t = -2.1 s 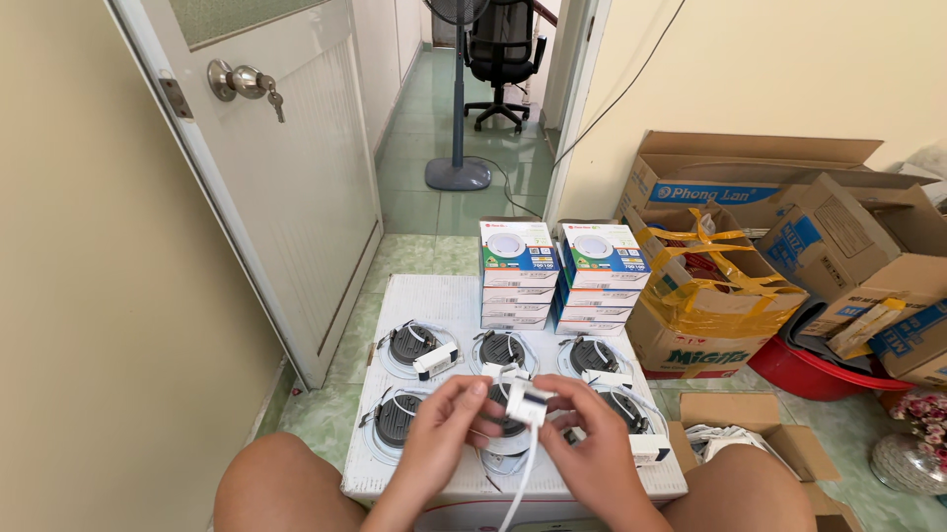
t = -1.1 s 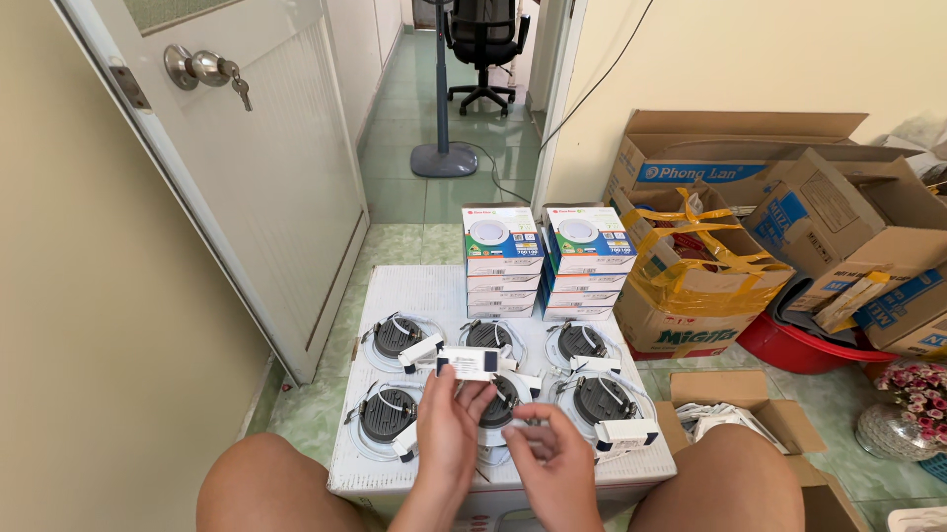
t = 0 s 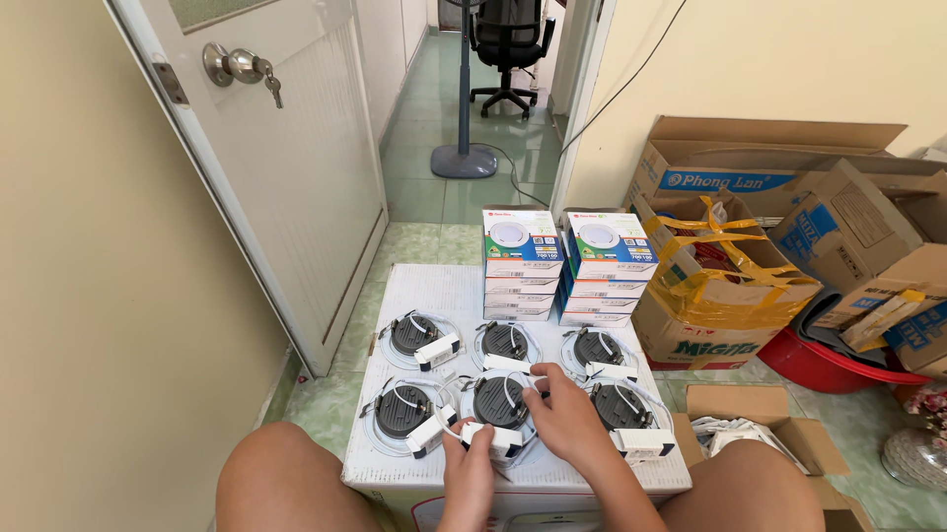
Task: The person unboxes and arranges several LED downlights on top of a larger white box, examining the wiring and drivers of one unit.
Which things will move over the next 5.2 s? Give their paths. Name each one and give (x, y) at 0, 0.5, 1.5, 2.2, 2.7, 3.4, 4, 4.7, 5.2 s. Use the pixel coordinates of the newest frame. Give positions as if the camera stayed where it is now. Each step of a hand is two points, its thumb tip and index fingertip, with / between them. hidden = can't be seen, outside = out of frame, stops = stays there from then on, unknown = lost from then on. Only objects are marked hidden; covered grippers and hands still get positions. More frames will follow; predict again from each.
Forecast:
round LED downlight with white driver: (500, 402) (506, 410) (517, 453) (540, 498) (535, 495) (534, 481) (534, 468) (534, 477) (537, 484)
left hand: (484, 427)/(475, 419) (483, 420)/(461, 371) (502, 436)/(494, 393) (533, 487)/(516, 404) (526, 484)/(508, 399) (521, 468)/(514, 398) (514, 444)/(517, 400) (518, 456)/(520, 403) (519, 456)/(520, 404)
right hand: (525, 387)/(529, 371) (540, 427)/(536, 377) (586, 416)/(592, 407) (551, 414)/(533, 395) (531, 416)/(512, 400) (561, 425)/(529, 423) (587, 486)/(574, 449) (582, 487)/(574, 446) (594, 486)/(578, 456)

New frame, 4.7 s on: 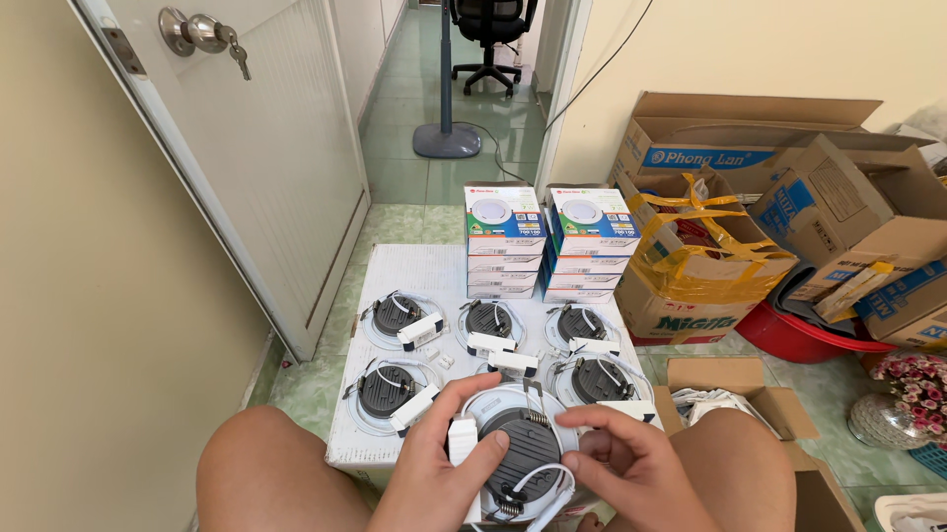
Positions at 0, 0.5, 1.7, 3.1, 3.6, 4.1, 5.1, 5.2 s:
round LED downlight with white driver: (518, 451) (521, 457) (529, 460) hidden hidden hidden (520, 320) (541, 304)
white and blue downlight product box: (505, 217) (505, 217) (505, 217) (508, 201) (494, 211) (480, 268) (459, 361) (470, 351)
left hand: (501, 430)/(503, 379) (503, 431)/(503, 380) (511, 431)/(509, 385) (501, 203)/(457, 203) (485, 200)/(454, 201) (466, 290)/(474, 240) (487, 304)/(508, 285) (482, 291)/(503, 293)
right hand: (566, 458)/(558, 419) (577, 457)/(562, 429) (558, 486)/(555, 409) unknown

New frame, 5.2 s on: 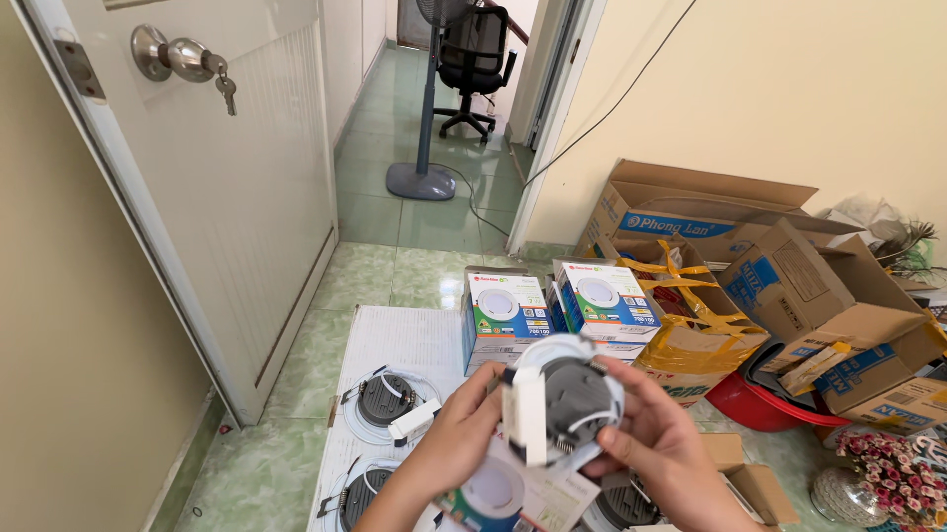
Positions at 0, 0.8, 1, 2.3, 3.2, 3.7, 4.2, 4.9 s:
white and blue downlight product box: (511, 485) (533, 468) (535, 466) (451, 378) (529, 460) (522, 469) (549, 487) (549, 487)
small white wire connector: hidden hidden hidden hidden (566, 485) (574, 460) (551, 428) (548, 417)
left hand: (505, 386)/(524, 386) (498, 406)/(510, 377) (496, 413)/(509, 374) (419, 345)/(387, 311) (510, 400)/(487, 380) (495, 413)/(477, 392) (544, 417)/(551, 402) (543, 413)/(548, 398)
right hand: (596, 431)/(595, 362) (576, 445)/(596, 393) (597, 438)/(595, 407) (477, 478)/(457, 464) (561, 499)/(560, 467) (568, 480)/(570, 439) (548, 451)/(557, 415) (559, 436)/(556, 400)

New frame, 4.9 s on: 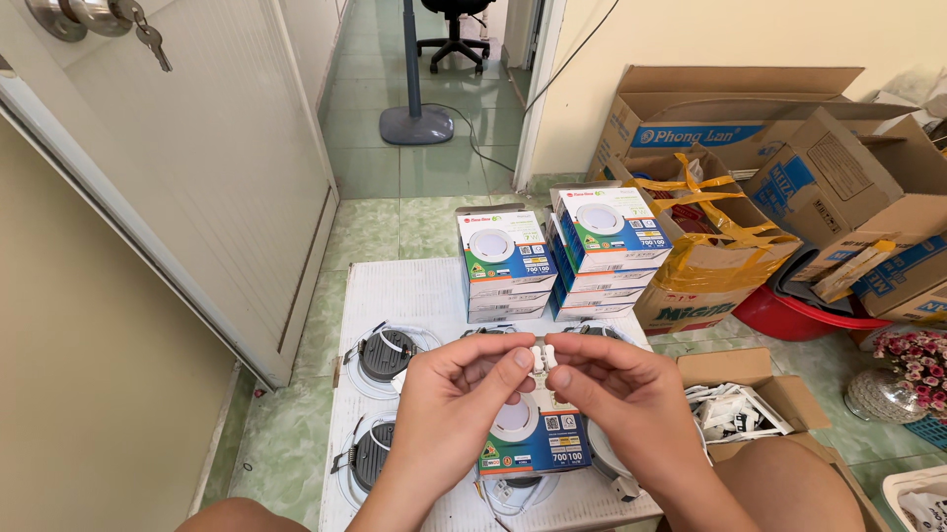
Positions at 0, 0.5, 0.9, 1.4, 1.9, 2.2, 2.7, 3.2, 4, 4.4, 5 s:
left hand: (529, 356)/(537, 339) (546, 374)/(548, 344) (547, 374)/(546, 344) (551, 379)/(546, 342) (548, 382)/(545, 344) (546, 379)/(541, 341) (550, 385)/(551, 350) stops
right hand: (553, 377)/(549, 340) (558, 379)/(557, 340) (558, 379)/(553, 345) (563, 373)/(555, 350) (564, 372)/(555, 365) (561, 375)/(557, 362) (568, 371)/(559, 374) (560, 380)/(556, 358) (551, 385)/(555, 350) stops

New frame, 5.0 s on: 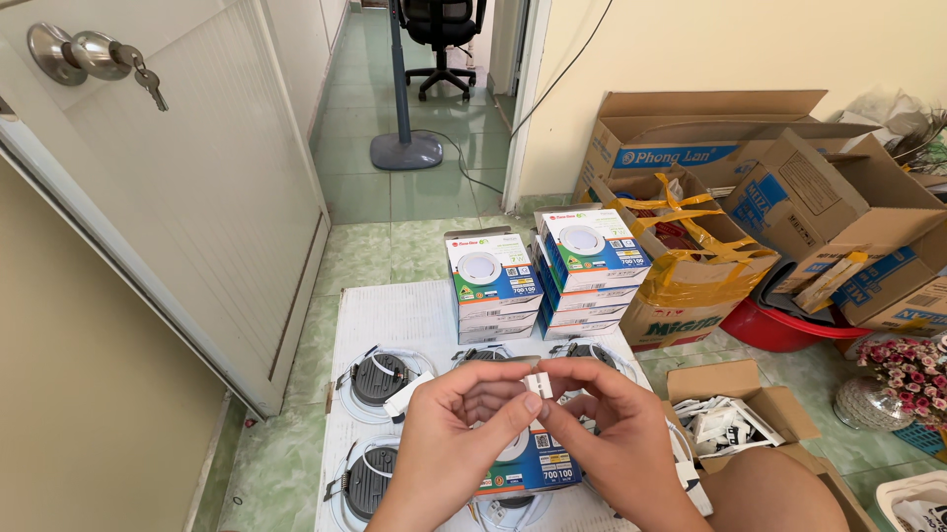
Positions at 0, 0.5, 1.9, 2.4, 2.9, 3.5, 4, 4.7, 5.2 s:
round LED downlight with white driver: hidden hidden hidden hidden (511, 359) (525, 384) (525, 353) hidden hidden
white and blue downlight product box: (528, 451) (528, 451) (528, 451) (519, 428) (516, 407) (530, 384) (529, 375) (510, 369) (510, 370)
small white wire connector: (539, 386) (539, 387) (531, 389) (561, 396) (578, 372) (575, 386) hidden hidden hidden
left hand: (538, 400)/(535, 368) (532, 395)/(536, 368) (523, 393)/(530, 369) (487, 395)/(458, 385) (486, 410)/(472, 378) (491, 414)/(480, 365) (489, 391)/(466, 342) (479, 372)/(462, 338) (477, 352)/(484, 334)
right hand: (539, 405)/(540, 366) (539, 406)/(543, 369) (528, 409)/(534, 374) (554, 402)/(560, 386) (573, 383)/(576, 368) (579, 409)/(572, 380) (604, 357)/(601, 345) (561, 361)/(551, 326) (553, 356)/(543, 335)

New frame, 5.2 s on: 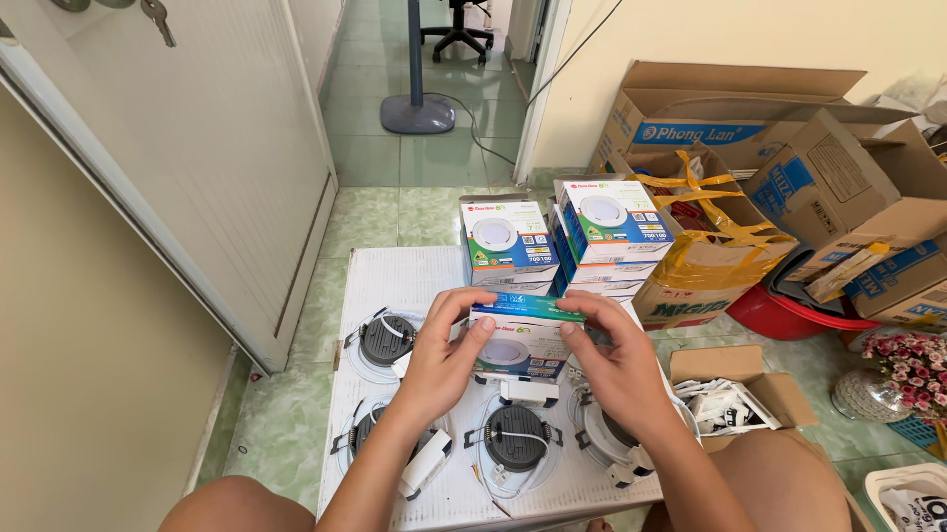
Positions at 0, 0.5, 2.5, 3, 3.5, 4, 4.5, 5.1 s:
round LED downlight with white driver: (611, 424) (611, 424) (611, 424) (611, 424) (612, 405) (605, 408) (576, 373) (583, 351)
white and blue downlight product box: (522, 334) (525, 334) (387, 278) (396, 267) (400, 276) stops
left hand: (490, 314)/(497, 297) (497, 327)/(500, 308) (376, 269)/(357, 272) (377, 261)/(349, 241) (579, 476)/(580, 488) (593, 430)/(592, 449) (557, 400)/(550, 422) (582, 380)/(580, 404)

